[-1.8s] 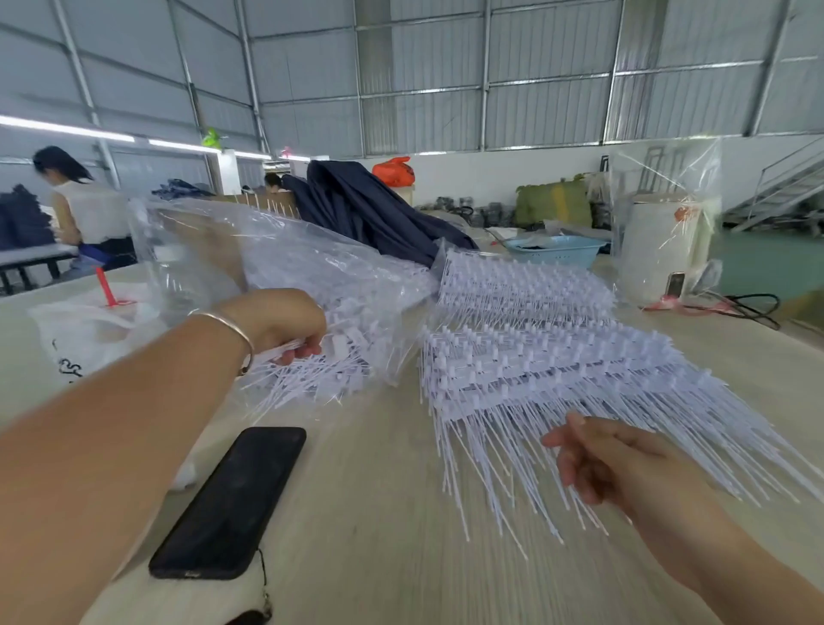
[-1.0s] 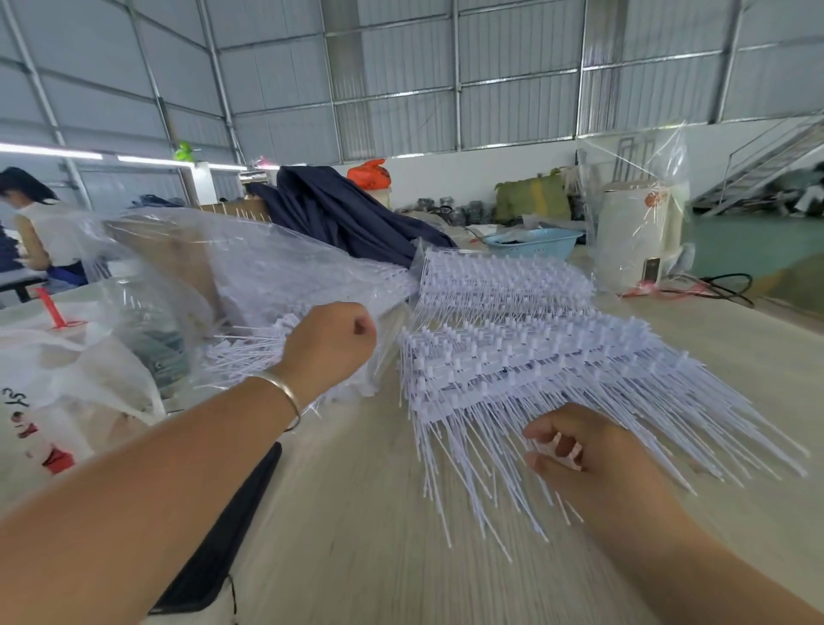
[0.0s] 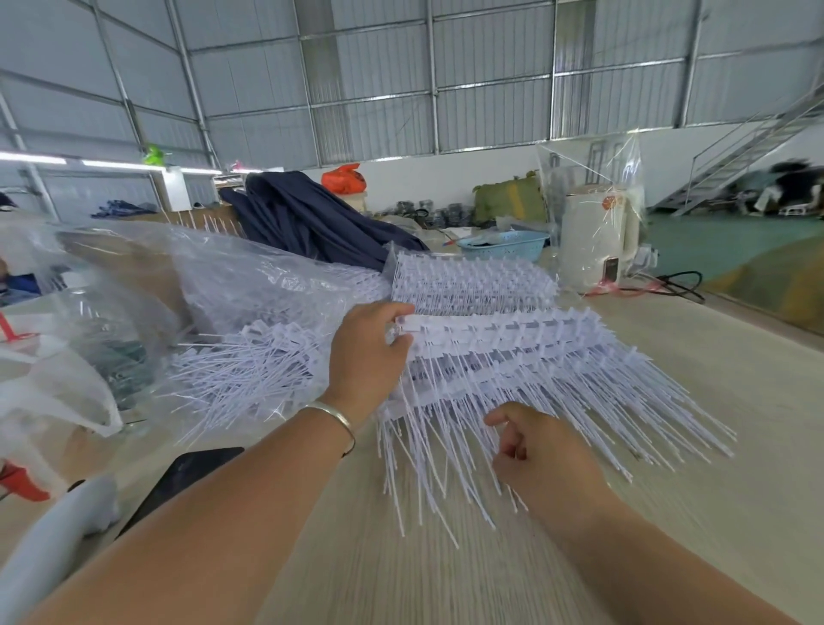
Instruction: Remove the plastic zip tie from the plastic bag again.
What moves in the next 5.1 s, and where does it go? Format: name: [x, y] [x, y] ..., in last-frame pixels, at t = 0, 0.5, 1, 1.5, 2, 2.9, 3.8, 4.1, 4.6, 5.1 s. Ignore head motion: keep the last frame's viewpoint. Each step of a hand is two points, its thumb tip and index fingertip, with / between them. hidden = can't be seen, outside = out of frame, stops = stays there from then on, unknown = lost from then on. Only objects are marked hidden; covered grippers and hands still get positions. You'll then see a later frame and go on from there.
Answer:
strip of white zip ties: [496, 332] [492, 323] [469, 359] [476, 364] [470, 374] [501, 368] [621, 508] [603, 503] [573, 491] [559, 490]
left hand: [403, 329]/[412, 303] [404, 337]/[422, 322] [375, 363]/[382, 346] [402, 404]/[410, 402] [397, 424]/[408, 411] [410, 406]/[409, 405] [476, 446]/[483, 441] [461, 431]/[465, 426] [467, 420]/[471, 422] [481, 418]/[471, 436]
right hand: [500, 454]/[477, 422] [491, 430]/[480, 424] [540, 379]/[555, 354] [523, 416]/[548, 425] [558, 400]/[565, 434] [577, 391]/[577, 414] [467, 443]/[470, 453] [487, 434]/[491, 444] [498, 416]/[508, 445] [490, 429]/[497, 450]

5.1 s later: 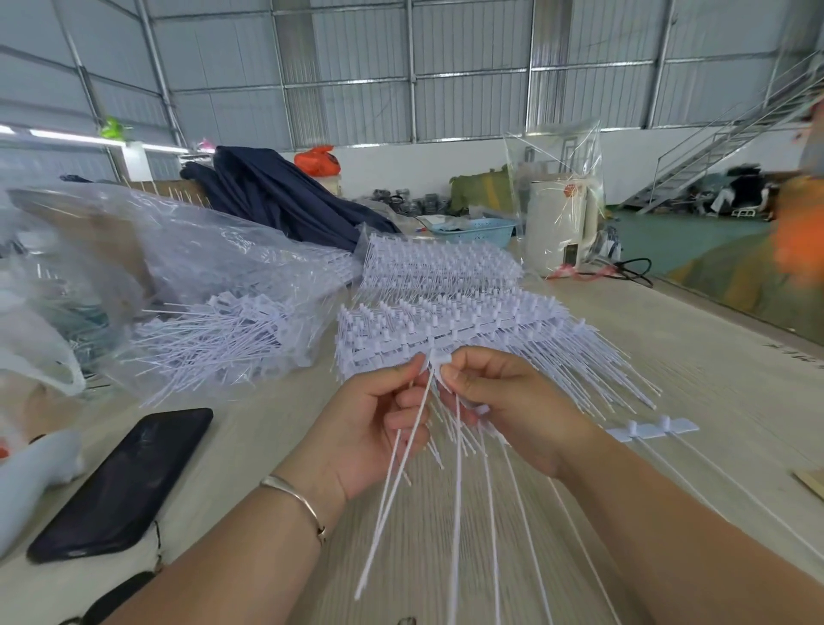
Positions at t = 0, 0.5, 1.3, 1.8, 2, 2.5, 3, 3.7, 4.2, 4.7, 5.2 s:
strip of white zip ties: [496, 419] [503, 411] [515, 416] [513, 426] [504, 418] [497, 411] [502, 411] [503, 415] [491, 402] [490, 405] [497, 400]
bunch of loose white zip ties: hidden hidden [373, 383] [381, 409] [375, 411] [391, 404] [379, 404] [387, 404] [389, 398] [401, 424] [385, 399]
left hand: [432, 363]/[423, 379] [434, 385]/[428, 407] [406, 350]/[416, 395] [434, 369]/[419, 388] [421, 371]/[412, 381] [431, 364]/[412, 384] [425, 365]/[415, 389] [451, 380]/[445, 399] [433, 377]/[421, 385] [457, 395]/[458, 411] [434, 363]/[412, 381]
right hand: [440, 372]/[446, 390] [456, 395]/[462, 409] [453, 398]/[440, 390] [435, 394]/[427, 375] [445, 385]/[448, 384] [447, 371]/[451, 385] [453, 377]/[454, 388] [452, 400]/[445, 393] [458, 371]/[461, 390] [449, 371]/[453, 390] [471, 381]/[458, 378]

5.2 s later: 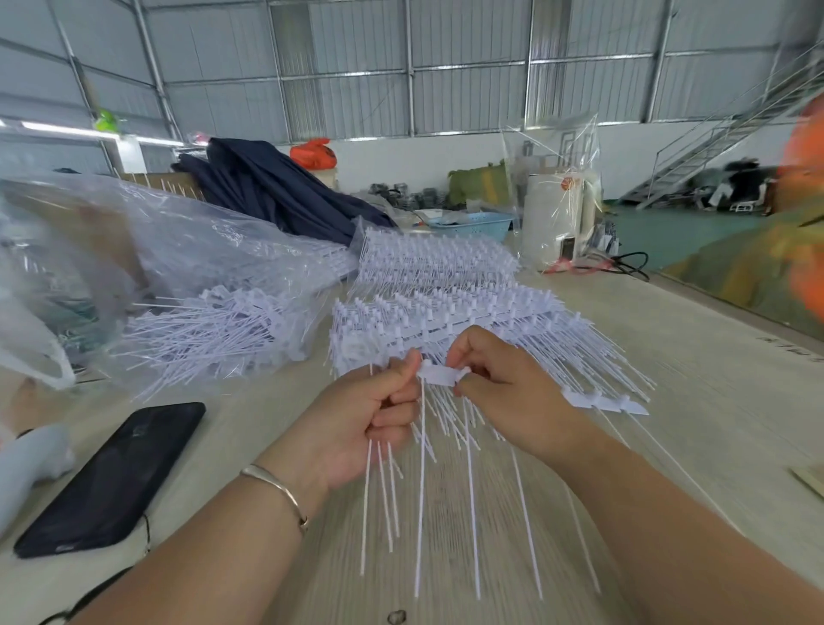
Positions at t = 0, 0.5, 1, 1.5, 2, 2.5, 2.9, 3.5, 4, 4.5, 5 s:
strip of white zip ties: [489, 393] [473, 387] [471, 387] [462, 386] [471, 393] [461, 380] [462, 374] [460, 373] [463, 369] [467, 381] [472, 368]
bunch of loose white zip ties: [376, 393] [367, 394] [370, 385] [381, 397] [374, 394] [374, 385] [376, 381] [386, 385] [359, 377] [367, 376] [361, 382]
left hand: [426, 357]/[404, 374] [420, 368]/[407, 378] [420, 365]/[415, 377] [440, 373]/[436, 393] [398, 343]/[411, 367] [425, 371]/[422, 378] [423, 369]/[423, 380] [433, 345]/[434, 395] [420, 354]/[423, 371] [412, 367]/[412, 388] [402, 361]/[408, 361]
right hand: [464, 375]/[451, 372] [450, 356]/[455, 366] [445, 359]/[447, 376] [432, 371]/[431, 380] [442, 376]/[441, 369] [463, 354]/[470, 369] [450, 346]/[462, 374] [436, 342]/[434, 372] [458, 341]/[470, 363] [458, 357]/[471, 382] [463, 350]/[466, 359]

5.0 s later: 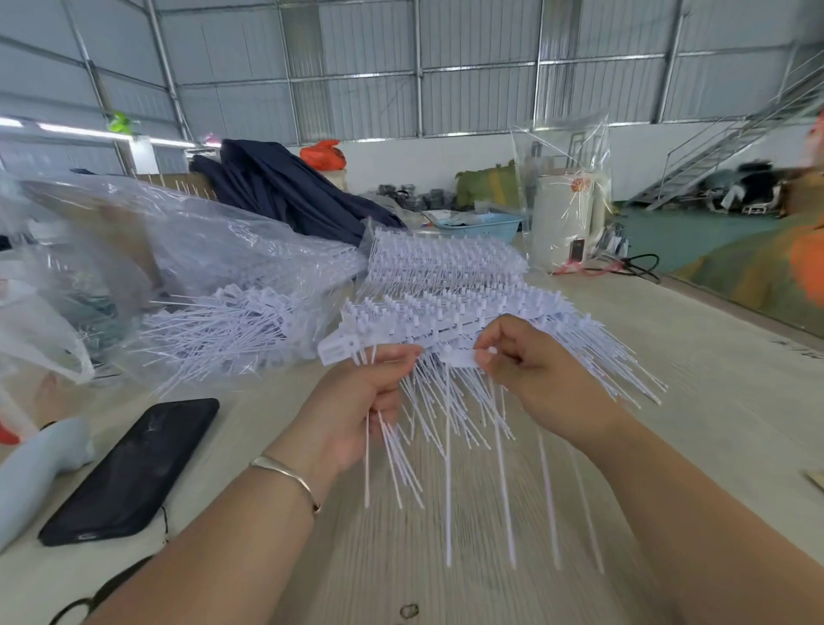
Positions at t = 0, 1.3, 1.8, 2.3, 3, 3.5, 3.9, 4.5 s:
strip of white zip ties: [483, 367] [472, 372] [470, 362] [470, 357] [483, 364] [474, 361] [473, 372] [467, 366]
bunch of loose white zip ties: [373, 380] [376, 366] [372, 365] [388, 367] [387, 371] [391, 376] [388, 374] [384, 371]
left hand: [413, 360]/[420, 360] [443, 366]/[438, 370] [431, 359]/[428, 358] [443, 345]/[418, 367] [431, 340]/[409, 364] [437, 340]/[438, 361] [445, 368]/[436, 376] [440, 361]/[431, 373]
right hand: [474, 349]/[478, 358] [459, 362]/[451, 352] [467, 352]/[469, 346] [469, 349]/[477, 345] [476, 352]/[477, 344] [479, 361]/[475, 347] [453, 367]/[447, 354] [467, 348]/[472, 368]

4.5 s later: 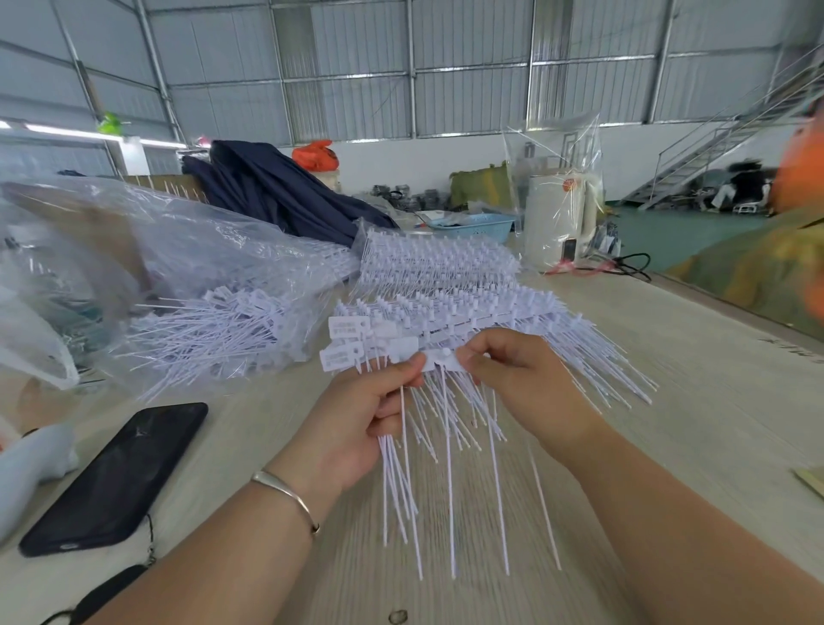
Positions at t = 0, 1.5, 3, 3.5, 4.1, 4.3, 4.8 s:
strip of white zip ties: [457, 367] [471, 370] [441, 354] [446, 360] [459, 361] [457, 358] [472, 354]
left hand: [430, 363]/[421, 375] [411, 350]/[390, 364] [418, 357]/[394, 371] [439, 365]/[430, 375] [443, 370]/[442, 388] [454, 369]/[447, 395] [433, 363]/[410, 379]
right hand: [457, 350]/[462, 369] [470, 358]/[475, 353] [447, 351]/[444, 353] [445, 357]/[441, 357] [450, 367]/[439, 344] [446, 368]/[434, 349] [467, 353]/[472, 330]

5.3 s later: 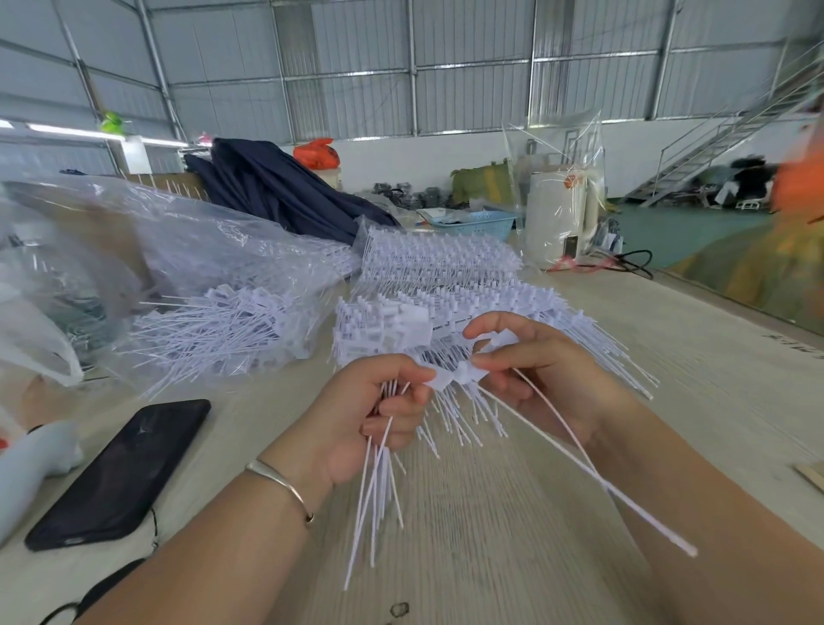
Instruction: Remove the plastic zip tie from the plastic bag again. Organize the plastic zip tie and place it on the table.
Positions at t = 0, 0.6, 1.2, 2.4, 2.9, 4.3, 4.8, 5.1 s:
strip of white zip ties: [479, 367] [465, 348] [455, 361] [450, 346] [476, 369] hidden hidden hidden
bunch of loose white zip ties: [389, 367] [378, 364] [378, 361] [384, 355] [382, 357] [323, 263] [218, 289] hidden
left hand: [435, 382]/[420, 399] [437, 362]/[399, 382] [438, 363]/[419, 377] [432, 343]/[441, 369] [422, 369]/[423, 391] [312, 297]/[304, 316] [196, 285]/[197, 284] [239, 293]/[253, 293]
right hand: [478, 369]/[465, 336] [484, 346]/[472, 336] [474, 346]/[455, 347] [460, 339]/[460, 348] [479, 346]/[489, 373] [439, 354]/[449, 385] [420, 385]/[422, 403] [417, 391]/[415, 406]

